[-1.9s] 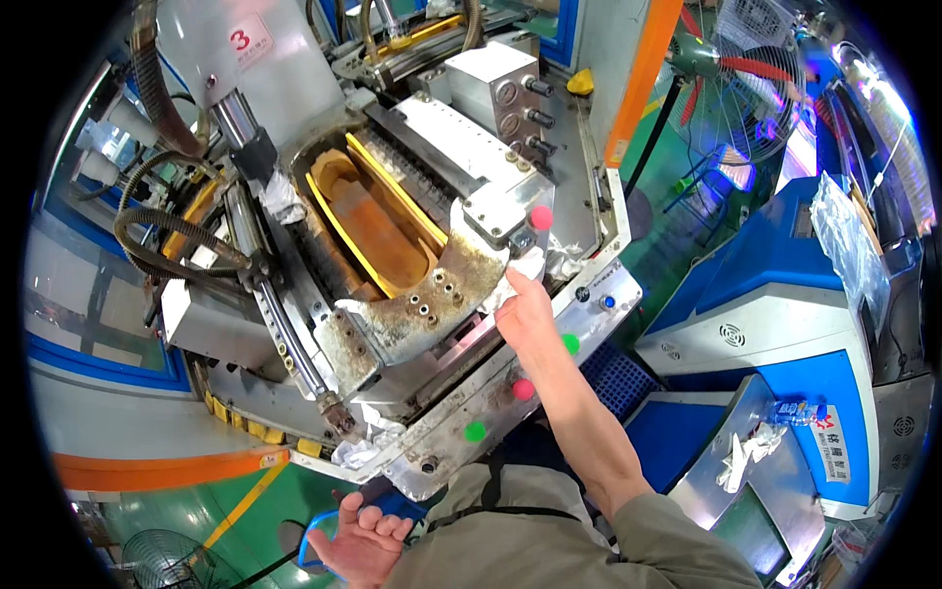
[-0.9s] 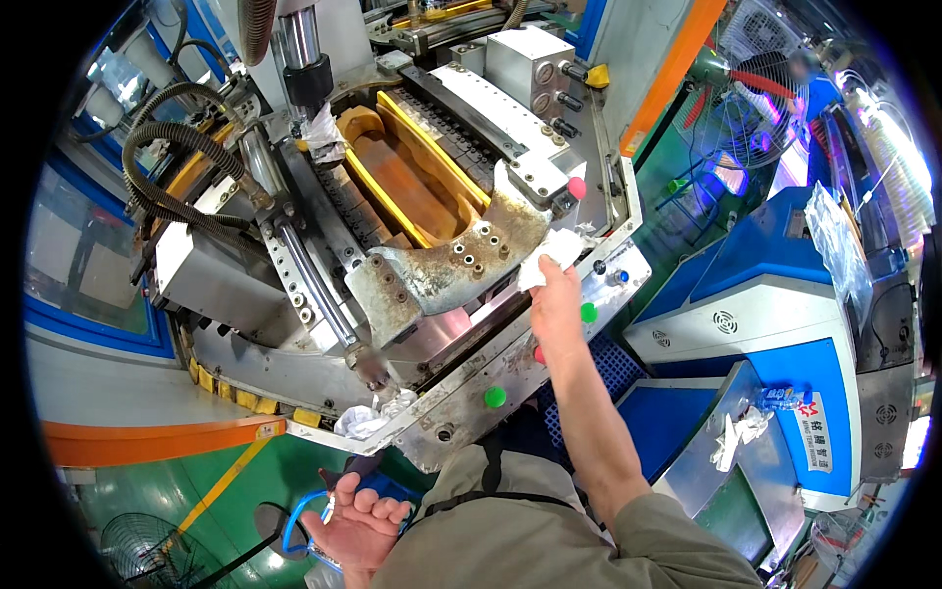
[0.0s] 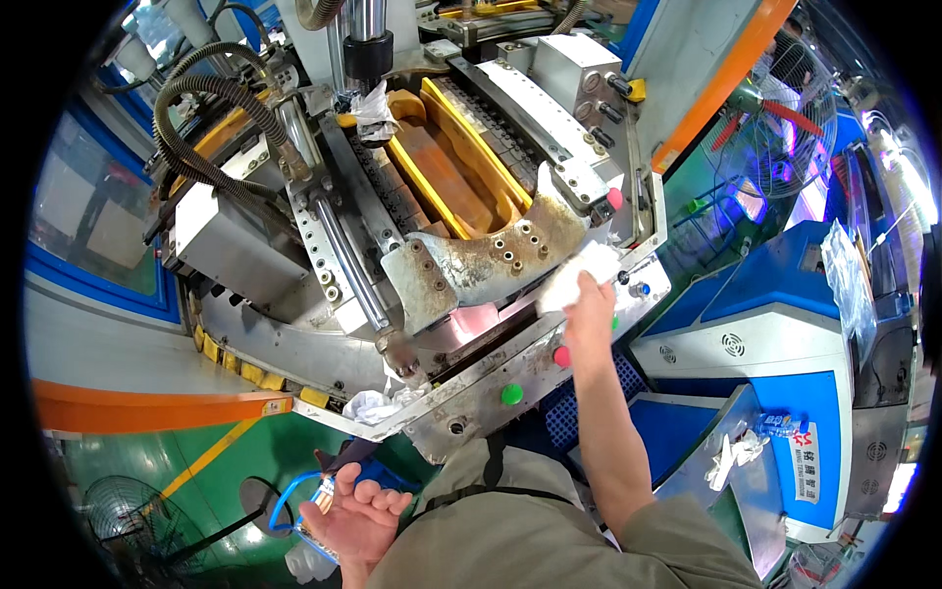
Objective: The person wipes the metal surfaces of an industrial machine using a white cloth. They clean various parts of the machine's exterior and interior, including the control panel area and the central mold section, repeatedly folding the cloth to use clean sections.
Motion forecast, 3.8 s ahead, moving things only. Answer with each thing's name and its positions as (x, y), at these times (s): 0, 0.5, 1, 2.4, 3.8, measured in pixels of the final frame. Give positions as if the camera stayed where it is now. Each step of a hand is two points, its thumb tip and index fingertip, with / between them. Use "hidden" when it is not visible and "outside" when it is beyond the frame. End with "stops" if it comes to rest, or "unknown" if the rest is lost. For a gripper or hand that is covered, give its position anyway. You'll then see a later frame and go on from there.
stained white wiping cloth: (577, 277) (538, 301) (503, 304) (464, 322) (582, 274)
left hand: (296, 505)/(347, 466) (299, 502)/(355, 467) (290, 518)/(345, 479) (335, 514)/(400, 470) (312, 496)/(372, 460)
right hand: (586, 273)/(585, 260) (555, 315)/(557, 295) (511, 299)/(502, 282) (483, 298)/(476, 282) (583, 270)/(586, 257)

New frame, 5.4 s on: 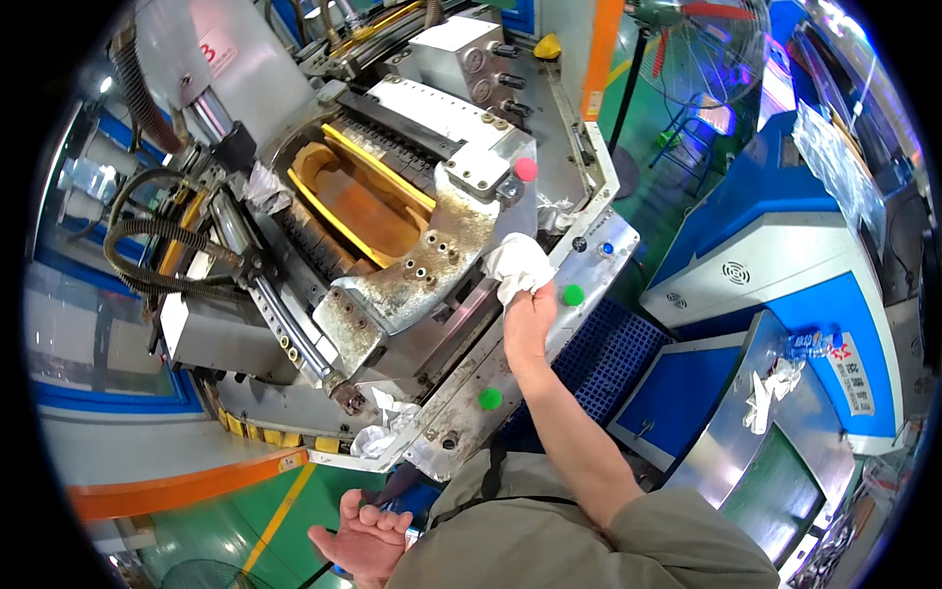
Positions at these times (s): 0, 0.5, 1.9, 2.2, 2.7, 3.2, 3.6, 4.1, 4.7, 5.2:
stained white wiping cloth: (520, 265) (497, 288) (607, 286) (650, 273) (706, 298) (695, 291) (690, 283) (663, 267) stops
left hand: (307, 528)/(349, 491) (305, 537)/(338, 499) (562, 448)/(563, 406) (600, 390)/(591, 359) (614, 310)/(605, 267) (607, 294)/(599, 258) (614, 298)/(607, 262) (631, 349)/(623, 328) (644, 367)/(642, 342) (656, 356)/(652, 329)
right hand: (522, 278)/(524, 260) (480, 305)/(485, 287) (620, 270)/(602, 262) (667, 258)/(650, 250) (721, 282)/(706, 273) (713, 277)/(698, 267) (709, 271)/(692, 261) (678, 252)/(662, 246) (682, 247)/(662, 243) (686, 254)/(660, 245)

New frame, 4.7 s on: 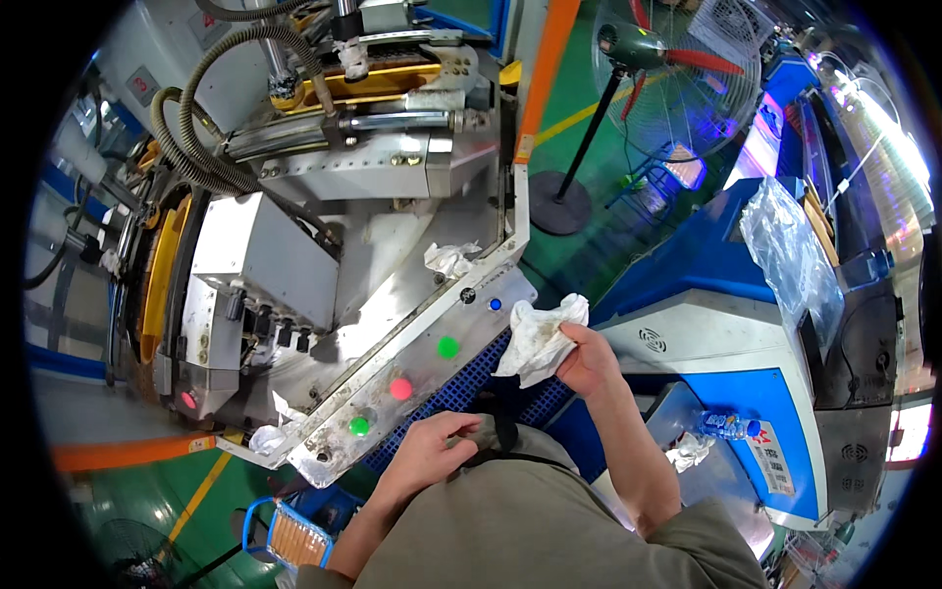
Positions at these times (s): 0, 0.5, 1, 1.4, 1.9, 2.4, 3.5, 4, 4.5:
stained white wiping cloth: (540, 339) (530, 344) (543, 355) (570, 373) (577, 424) (619, 466) (656, 545) (691, 485) (682, 425)
pink-tinged white cloth: hidden hidden hidden (540, 361) (589, 383) (655, 441) (677, 474) stops
left hand: (470, 445)/(478, 419) (475, 442)/(479, 415) (506, 405)/(497, 382) (516, 378)/(516, 384) (589, 377)/(583, 381) (683, 440)/(677, 436) (656, 446)/(656, 434) (646, 483)/(649, 475) (593, 472)/(602, 462)
right hand: (563, 325)/(547, 313) (556, 339)/(534, 321) (571, 353)/(550, 333) (589, 369)/(570, 347) (602, 426)/(590, 398) (642, 475)/(640, 455) (659, 561)/(664, 549) (703, 497)/(704, 477) (700, 432)/(693, 413)

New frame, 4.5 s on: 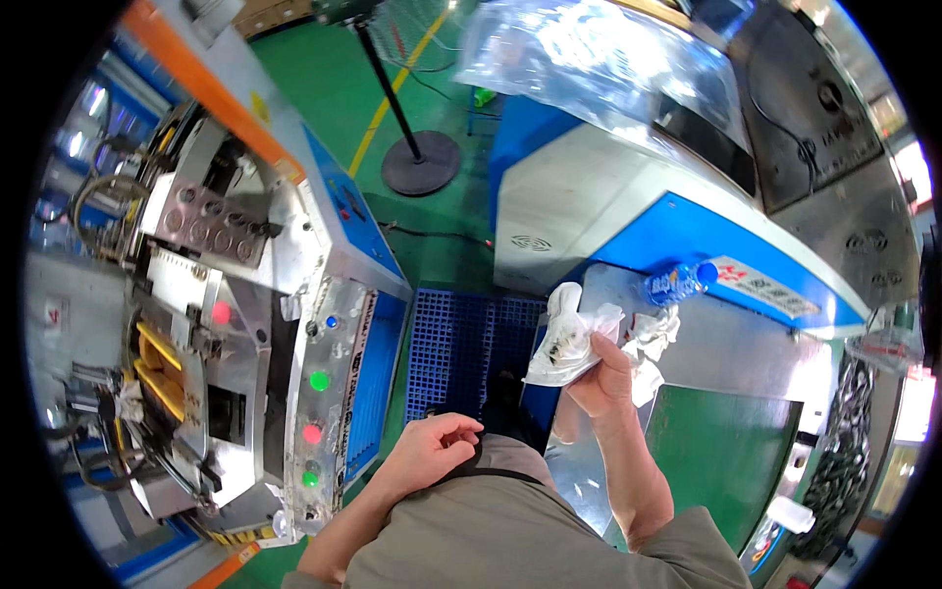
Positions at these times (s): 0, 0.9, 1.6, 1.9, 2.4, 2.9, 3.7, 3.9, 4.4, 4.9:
stained white wiping cloth: (570, 337) (449, 358) (509, 373) (549, 394) (573, 409) (631, 398) (360, 360) (307, 366) (238, 319) (233, 277)
left hand: (467, 448)/(478, 430) (389, 403)/(383, 376) (470, 391)/(470, 386) (491, 375)/(503, 347) (523, 396)/(529, 399) (493, 431)/(502, 429) (347, 518)/(348, 508) (332, 523)/(331, 513) (320, 509)/(313, 496) (311, 471)/(304, 458)
right hand: (598, 335)/(581, 313) (471, 354)/(454, 327) (539, 367)/(515, 341) (586, 384)/(563, 358) (604, 402)/(587, 381) (654, 396)/(644, 369) (362, 348)/(348, 331) (298, 351)/(287, 339) (233, 301)/(227, 301) (222, 255)/(223, 259)

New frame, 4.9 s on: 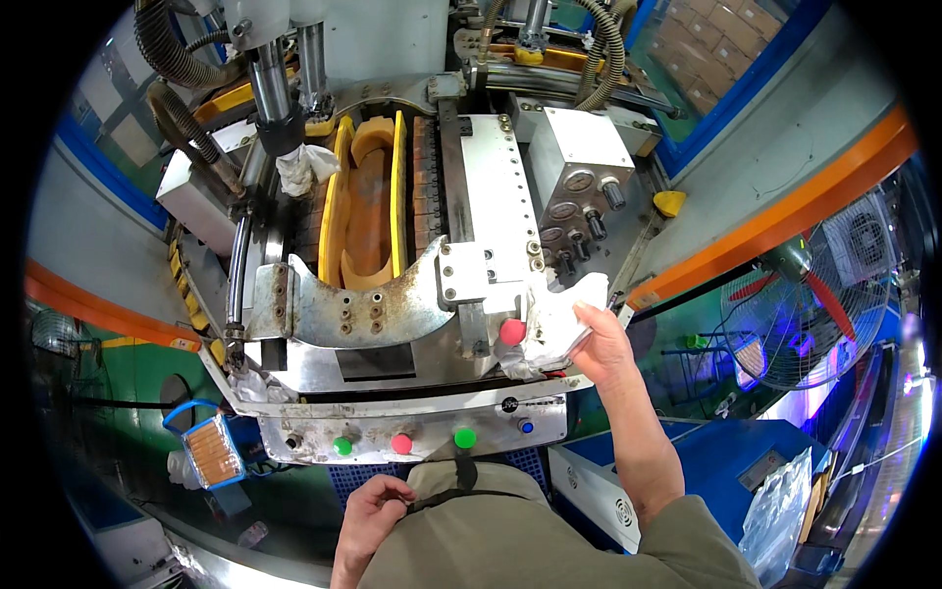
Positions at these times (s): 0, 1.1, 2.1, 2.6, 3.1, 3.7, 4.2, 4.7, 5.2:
stained white wiping cloth: (555, 321) (524, 249) (497, 174) (503, 232) (521, 302) (548, 286) (555, 328) (540, 300) (526, 308)
left hand: (400, 505)/(408, 492) (358, 509)/(363, 504) (405, 477)/(411, 473) (397, 503)/(404, 491) (378, 526)/(384, 516) (372, 522)/(379, 512) (370, 524)/(378, 515) (370, 535)/(378, 531) (358, 540)/(366, 535)
right hand: (581, 304)/(566, 291) (529, 280)/(520, 267) (490, 204)/(479, 199) (516, 261)/(502, 257) (515, 320)/(496, 307) (567, 302)/(560, 287) (588, 333)/(585, 304) (545, 344)/(535, 327) (506, 340)/(499, 323)

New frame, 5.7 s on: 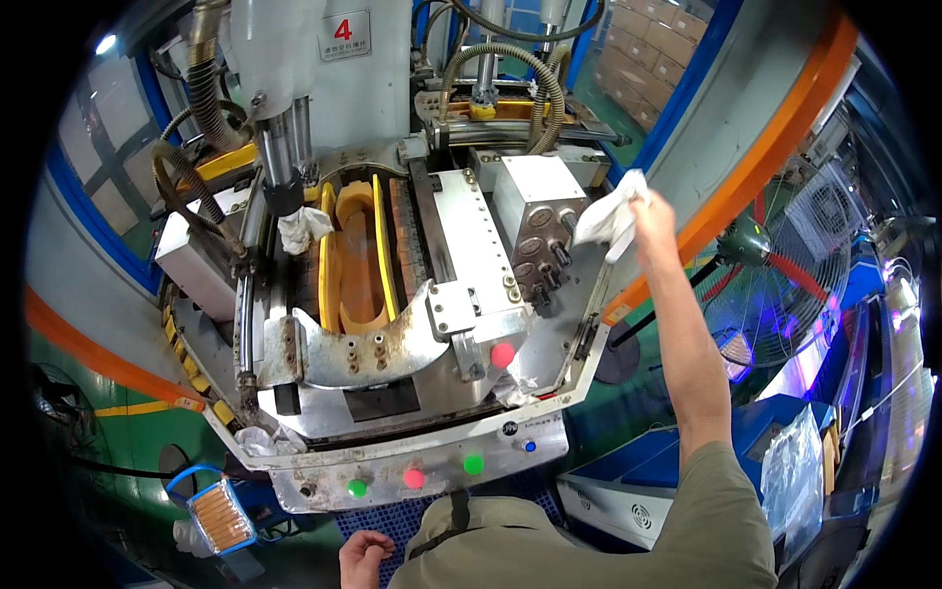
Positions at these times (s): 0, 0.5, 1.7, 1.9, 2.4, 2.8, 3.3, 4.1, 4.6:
stained white wiping cloth: (612, 216) (547, 196) (531, 187) (536, 216) (527, 218) (504, 236) (475, 305) (490, 284) (409, 268)
left hand: (382, 547)/(387, 542) (386, 518)/(394, 516) (387, 522)/(393, 515) (381, 531)/(386, 524) (352, 578)/(355, 569) outside (329, 563)/(339, 561) (308, 544)/(314, 535) (295, 558)/(299, 549)
right hand: (632, 203)/(625, 196) (539, 213)/(528, 194) (531, 225)/(524, 222) (543, 245)/(536, 245) (540, 206)/(532, 198) (517, 223)/(515, 217) (511, 326)/(490, 315) (500, 262)/(486, 258) (433, 278)/(424, 272)

